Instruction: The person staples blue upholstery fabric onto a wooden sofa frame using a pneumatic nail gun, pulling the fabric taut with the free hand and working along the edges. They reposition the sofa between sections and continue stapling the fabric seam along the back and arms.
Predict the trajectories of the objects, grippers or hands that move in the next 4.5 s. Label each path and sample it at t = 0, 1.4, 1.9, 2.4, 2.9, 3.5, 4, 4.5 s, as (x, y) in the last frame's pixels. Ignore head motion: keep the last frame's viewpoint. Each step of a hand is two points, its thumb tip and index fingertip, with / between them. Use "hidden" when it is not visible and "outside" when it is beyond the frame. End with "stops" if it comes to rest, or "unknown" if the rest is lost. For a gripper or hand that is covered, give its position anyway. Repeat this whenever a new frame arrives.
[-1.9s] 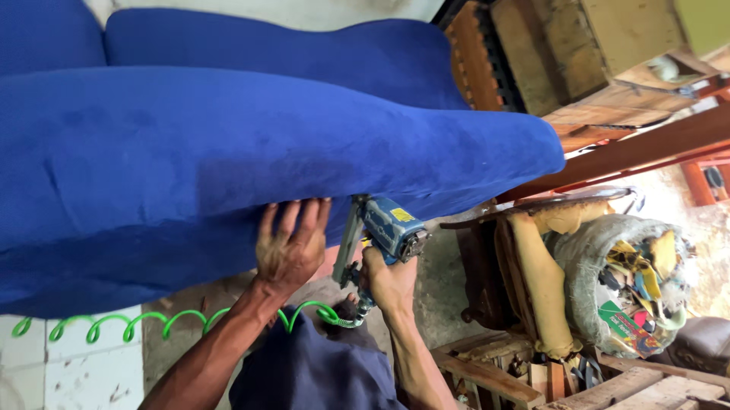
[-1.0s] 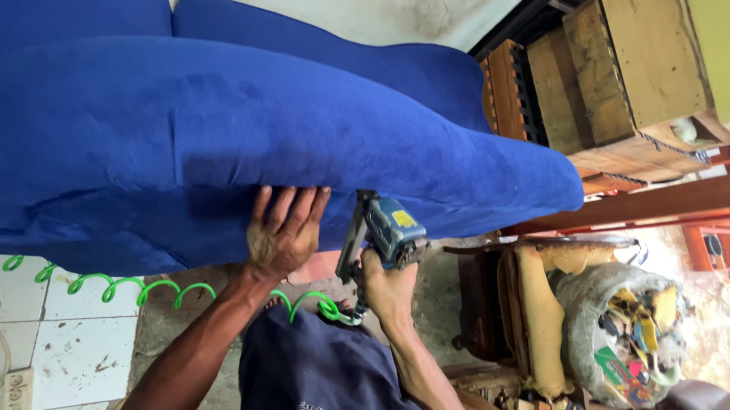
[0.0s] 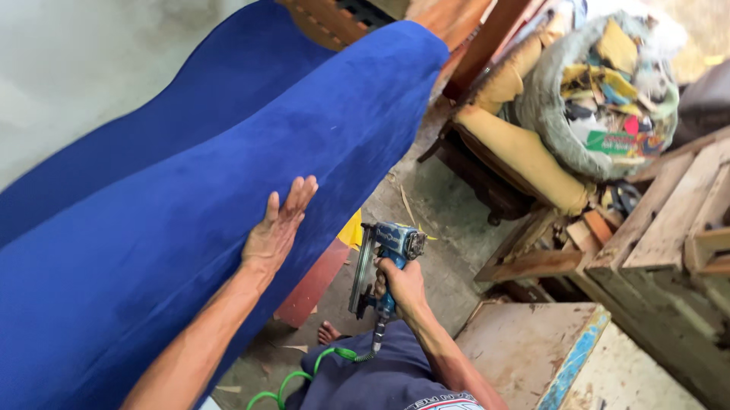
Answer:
blue pneumatic staple gun: (388, 256) (411, 139) (409, 142) (406, 137) (399, 142) (463, 242) (435, 232) (381, 282)
green coiled air hose: (291, 382) (409, 180) (407, 175) (408, 180) (408, 184) (397, 267) (328, 320) (238, 406)
left hand: (297, 212)/(314, 183) (392, 106)/(396, 55) (396, 105)/(400, 55) (411, 92)/(409, 50) (405, 88)/(403, 51) (402, 133)/(410, 107) (309, 215)/(323, 186) outside
right hand: (379, 261)/(379, 263) (406, 149)/(410, 131) (405, 150)/(409, 133) (402, 149)/(406, 134) (399, 152)/(402, 138) (454, 242)/(452, 247) (429, 239)/(425, 237) (372, 286)/(370, 279)

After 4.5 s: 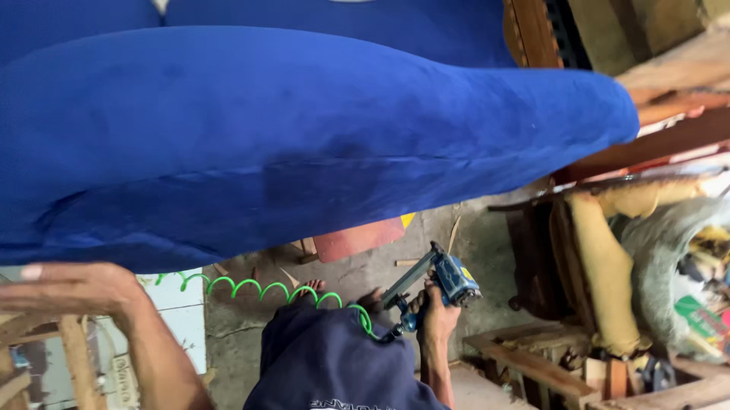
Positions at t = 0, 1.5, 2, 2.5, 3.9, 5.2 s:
blue pneumatic staple gun: (439, 285) (430, 304) (421, 332) (365, 326) (102, 257) (251, 320)
green coiled air hose: (262, 289) (99, 293) (59, 308) (49, 304) outside outside
left hand: (45, 251)/outside (78, 199)/(89, 223) (50, 199)/(79, 217) (87, 202)/(108, 209) (124, 211)/(117, 212) (55, 234)/(45, 231)
right hand: (430, 281)/(430, 275) (425, 300)/(423, 300) (418, 324)/(414, 317) (363, 316)/(363, 310) (189, 249)/(141, 218) (247, 338)/(247, 335)

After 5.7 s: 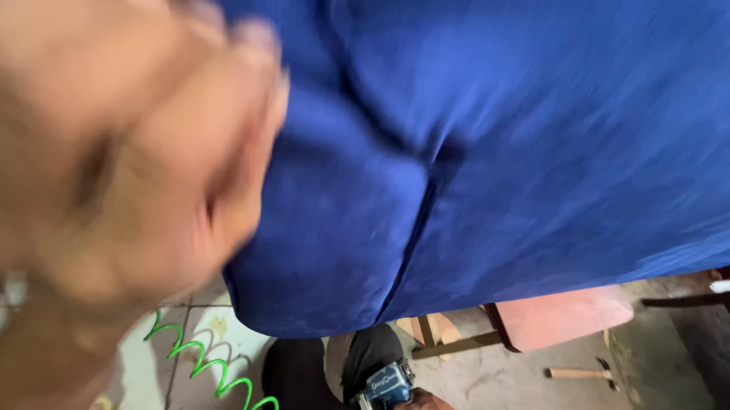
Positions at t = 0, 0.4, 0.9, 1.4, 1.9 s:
blue pneumatic staple gun: (386, 387) (384, 351) outside hidden hidden
green coiled air hose: (208, 362) (119, 335) hidden hidden hidden
right hand: (391, 393)/(390, 385) (395, 355)/(398, 344) (463, 196)/(483, 176) (446, 84)/(471, 82) (446, 92)/(454, 96)

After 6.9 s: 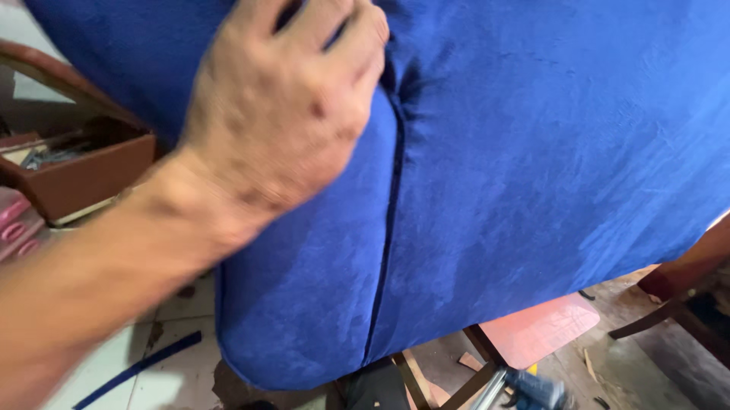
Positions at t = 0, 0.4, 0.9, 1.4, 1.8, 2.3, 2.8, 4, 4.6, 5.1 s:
blue pneumatic staple gun: hidden (713, 169) (534, 42) outside (536, 12) (540, 29) (555, 33) (536, 89) (537, 97) (516, 111)
green coiled air hose: hidden (427, 322) (374, 251) (382, 251) (374, 247) (377, 250) (379, 252) (378, 269) (380, 269) (383, 275)
left hand: (352, 67)/(354, 36) (332, 76)/(353, 21) (359, 46)/outside (355, 53)/outside (372, 60)/(374, 5) (384, 54)/(357, 16) (373, 63)/(360, 10) (382, 91)/(371, 53) (374, 98)/(375, 59) (373, 108)/(370, 61)

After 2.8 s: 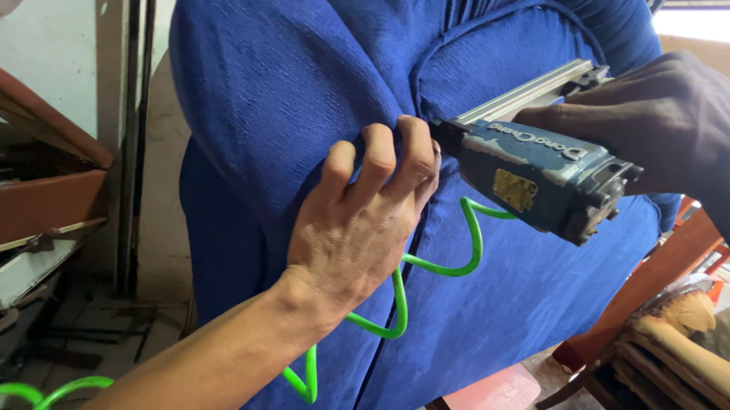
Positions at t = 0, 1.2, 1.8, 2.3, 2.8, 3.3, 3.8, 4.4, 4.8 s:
blue pneumatic staple gun: (534, 165) (519, 200) (522, 207) (504, 214) (455, 238) (457, 274) (469, 257) (488, 253) (473, 265)
green coiled air hose: (382, 325) (381, 342) (386, 342) (387, 348) (357, 374) (339, 386) (342, 381) (410, 331) (366, 375)
left hand: (411, 167)/(412, 130) (413, 188)/(409, 159) (405, 192)/(409, 162) (406, 201)/(408, 165) (391, 243)/(382, 220) (386, 235)/(388, 209) (382, 241)/(385, 212) (389, 243)/(387, 222) (369, 268)/(373, 226)
right hand: (572, 165)/(532, 112) (550, 191)/(518, 150) (542, 199)/(514, 155) (532, 205)/(507, 169) (503, 264)/(490, 210) (492, 299)/(480, 241) (510, 288)/(490, 224) (527, 304)/(505, 211) (528, 307)/(500, 240)

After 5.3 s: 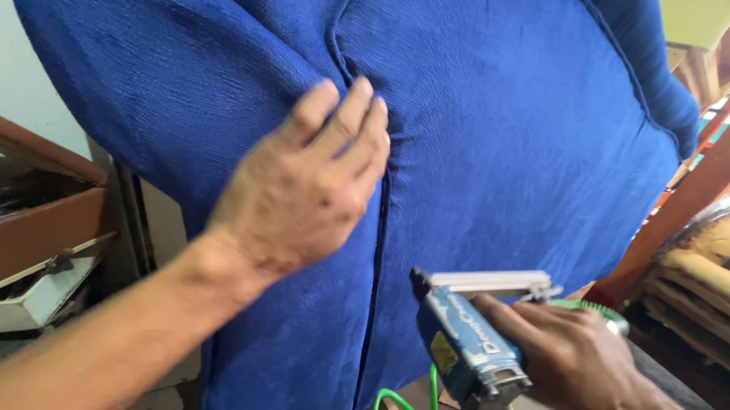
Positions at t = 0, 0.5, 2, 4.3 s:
blue pneumatic staple gun: (470, 336) (458, 186) (509, 219) (483, 145)
green coiled air hose: (399, 397) (297, 306) (311, 302) (300, 284)
left hand: (372, 166)/(372, 116) (335, 136)/(328, 95) (333, 142)/(327, 114) (365, 14)/(366, 18)
right hand: (507, 350)/(480, 290) (490, 173)/(464, 133) (521, 210)/(503, 162) (511, 179)/(489, 103)

